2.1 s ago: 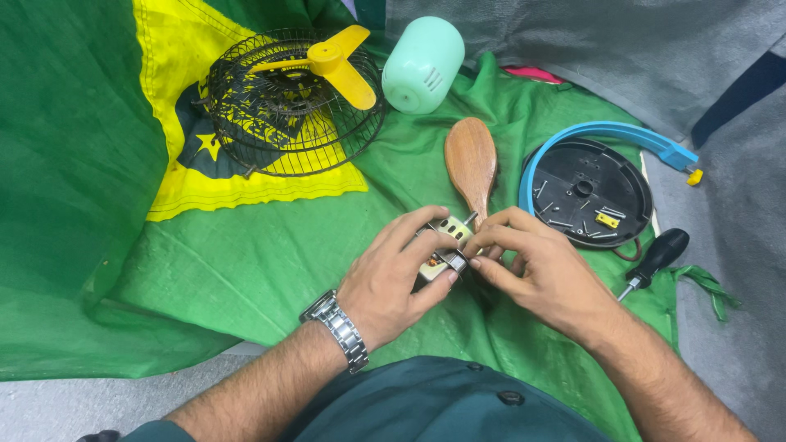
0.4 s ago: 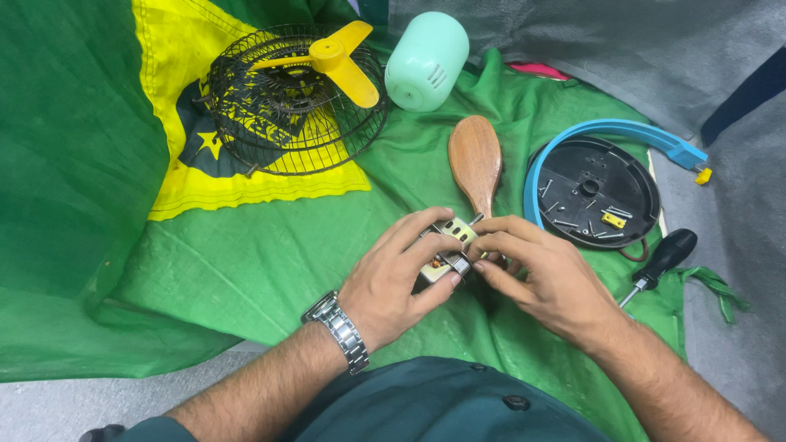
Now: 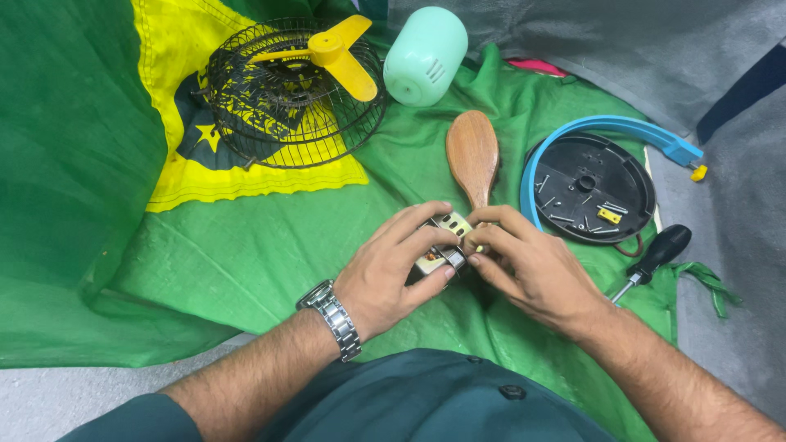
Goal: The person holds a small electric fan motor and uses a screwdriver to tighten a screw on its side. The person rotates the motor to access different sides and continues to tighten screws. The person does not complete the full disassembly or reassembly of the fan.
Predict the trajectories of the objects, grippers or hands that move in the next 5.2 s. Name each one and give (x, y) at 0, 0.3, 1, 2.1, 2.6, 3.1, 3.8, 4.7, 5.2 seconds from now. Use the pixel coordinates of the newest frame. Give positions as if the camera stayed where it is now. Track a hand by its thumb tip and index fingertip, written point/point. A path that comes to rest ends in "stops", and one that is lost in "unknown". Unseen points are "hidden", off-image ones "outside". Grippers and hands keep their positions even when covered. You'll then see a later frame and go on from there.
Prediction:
small metal fan motor: (443, 246) (443, 248) (447, 250) (462, 257) (398, 233) (370, 220) (391, 237) (390, 265) (401, 253)
black-handled screwdriver: (645, 268) (645, 268) (645, 268) (667, 275) (659, 271) (592, 259) (512, 285) (523, 318) (521, 327)
left hand: (449, 274)/(453, 242) (449, 276)/(452, 244) (448, 277)/(453, 246) (452, 312)/(476, 217) (431, 253)/(363, 199) (398, 247)/(346, 194) (412, 269)/(375, 205) (378, 301)/(387, 227) (410, 290)/(404, 216)
right hand: (474, 265)/(470, 246) (471, 263)/(470, 251) (469, 259)/(470, 229) (639, 298)/(648, 279) (652, 285)/(670, 278) (567, 269)/(571, 252) (494, 304)/(484, 254) (537, 321)/(510, 301) (495, 330)/(487, 311)

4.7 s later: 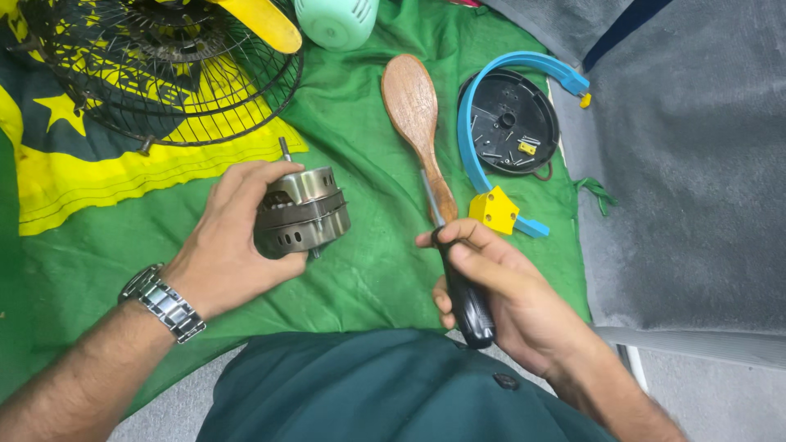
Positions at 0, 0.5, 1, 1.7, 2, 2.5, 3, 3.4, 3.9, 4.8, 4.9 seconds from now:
small metal fan motor: (302, 212) (313, 197) (383, 224) (352, 147) (322, 143) (320, 154) (321, 155) (318, 152) stops
black-handled screwdriver: (454, 257) (452, 263) (439, 238) (439, 206) (452, 209) (441, 207) (446, 200) (451, 186) (447, 178) (441, 175) (440, 176)
left hand: (295, 255)/(292, 168) (330, 237)/(311, 152) (345, 264)/(416, 149) (370, 188)/(317, 108) (350, 178)/(303, 111) (297, 150)/(297, 131) (302, 152)/(298, 134) (300, 144)/(296, 129) (298, 147)/(296, 132) stops
right hand: (467, 255)/(438, 235) (425, 267)/(415, 247) (403, 193)/(388, 199) (407, 163)/(394, 174) (419, 223)/(417, 187) (422, 225)/(422, 205) (431, 217)/(430, 189) (434, 206)/(431, 182) (442, 202)/(435, 169) (442, 192)/(441, 174) (441, 198)/(444, 174)

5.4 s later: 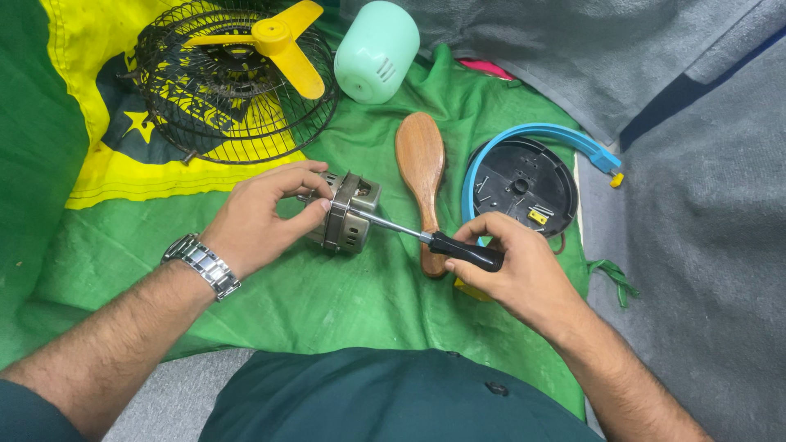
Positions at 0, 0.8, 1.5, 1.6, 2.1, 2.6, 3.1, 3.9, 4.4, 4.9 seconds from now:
black-handled screwdriver: (446, 246) (449, 236) (447, 242) (446, 242) (445, 248) (441, 253) (442, 249) (443, 258) (442, 260) (442, 267)
left hand: (324, 210)/(325, 194) (324, 210)/(325, 195) (322, 219)/(323, 204) (323, 217)/(324, 202) (325, 217)/(326, 203) (322, 221)/(321, 207) (320, 224)/(321, 210) (317, 245)/(321, 228) stops
right hand: (449, 266)/(458, 241) (452, 254)/(452, 238) (448, 259)/(460, 243) (450, 259)/(457, 243) (443, 265)/(451, 246) (442, 258)/(439, 261) (441, 266)/(439, 253) (439, 278)/(433, 258) (440, 276)/(435, 267) (439, 284)/(446, 261)

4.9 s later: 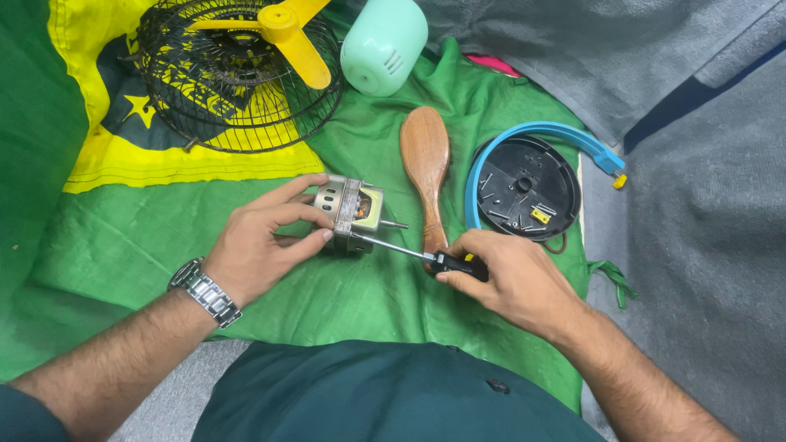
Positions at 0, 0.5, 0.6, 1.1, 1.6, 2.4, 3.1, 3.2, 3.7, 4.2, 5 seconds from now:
black-handled screwdriver: (447, 263) (445, 261) (450, 263) (449, 251) (451, 250) (451, 246) (451, 248) (451, 246) (452, 254) stops
right hand: (444, 280)/(451, 257) (445, 266)/(442, 262) (442, 273)/(445, 259) (449, 262)/(451, 254) (450, 268)/(455, 248) (449, 264)/(454, 238) (446, 266)/(456, 243) (446, 264)/(452, 244) (448, 269)/(449, 245) (448, 262)/(444, 257) (444, 264)/(438, 256)

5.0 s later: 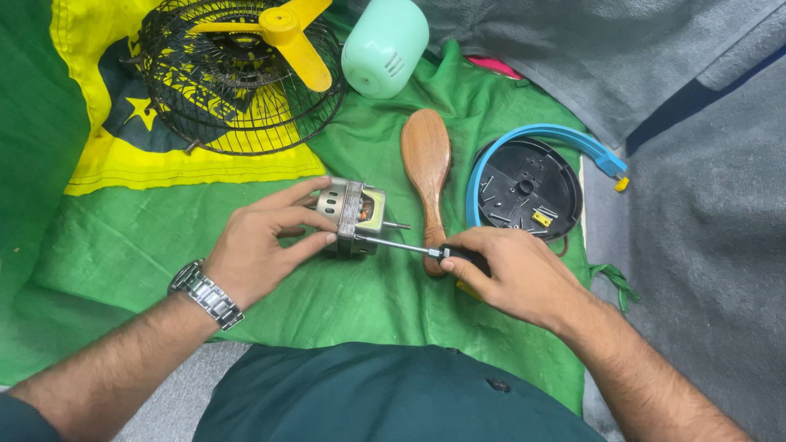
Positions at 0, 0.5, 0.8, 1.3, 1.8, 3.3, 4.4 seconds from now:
small metal fan motor: (349, 216) (347, 211) (351, 211) (346, 208) (347, 206) (350, 203) (350, 192)
black-handled screwdriver: (451, 255) (449, 257) (443, 267) (421, 282) (424, 274) (415, 281) (407, 200)
left hand: (326, 241)/(329, 224) (339, 234)/(325, 230) (343, 235)/(334, 211) (334, 227)/(318, 209) (328, 224)/(317, 209) (330, 223)/(319, 207) (336, 229)/(325, 146)
right hand: (446, 265)/(440, 257) (451, 276)/(438, 255) (443, 287)/(438, 252) (419, 297)/(430, 280) (425, 294)/(437, 278) (413, 288)/(426, 300) (389, 216)/(385, 198)

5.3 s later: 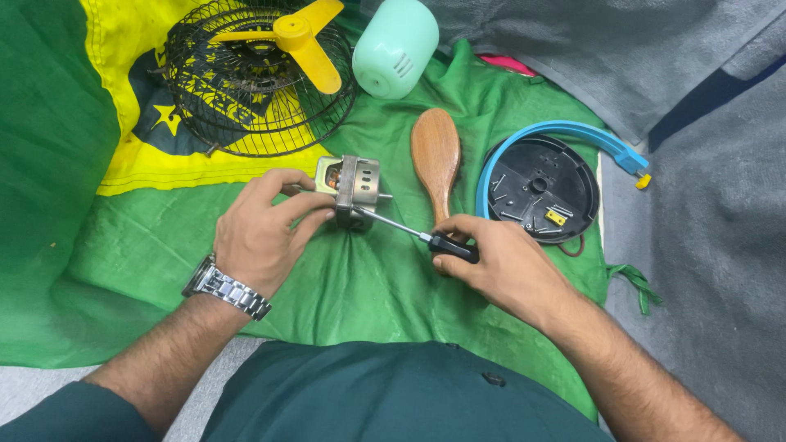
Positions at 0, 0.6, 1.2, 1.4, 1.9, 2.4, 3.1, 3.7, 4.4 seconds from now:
right hand: (432, 263)/(438, 233) (438, 257)/(439, 225) (451, 259)/(450, 233) (451, 259)/(448, 234) (439, 260)/(433, 231) stops

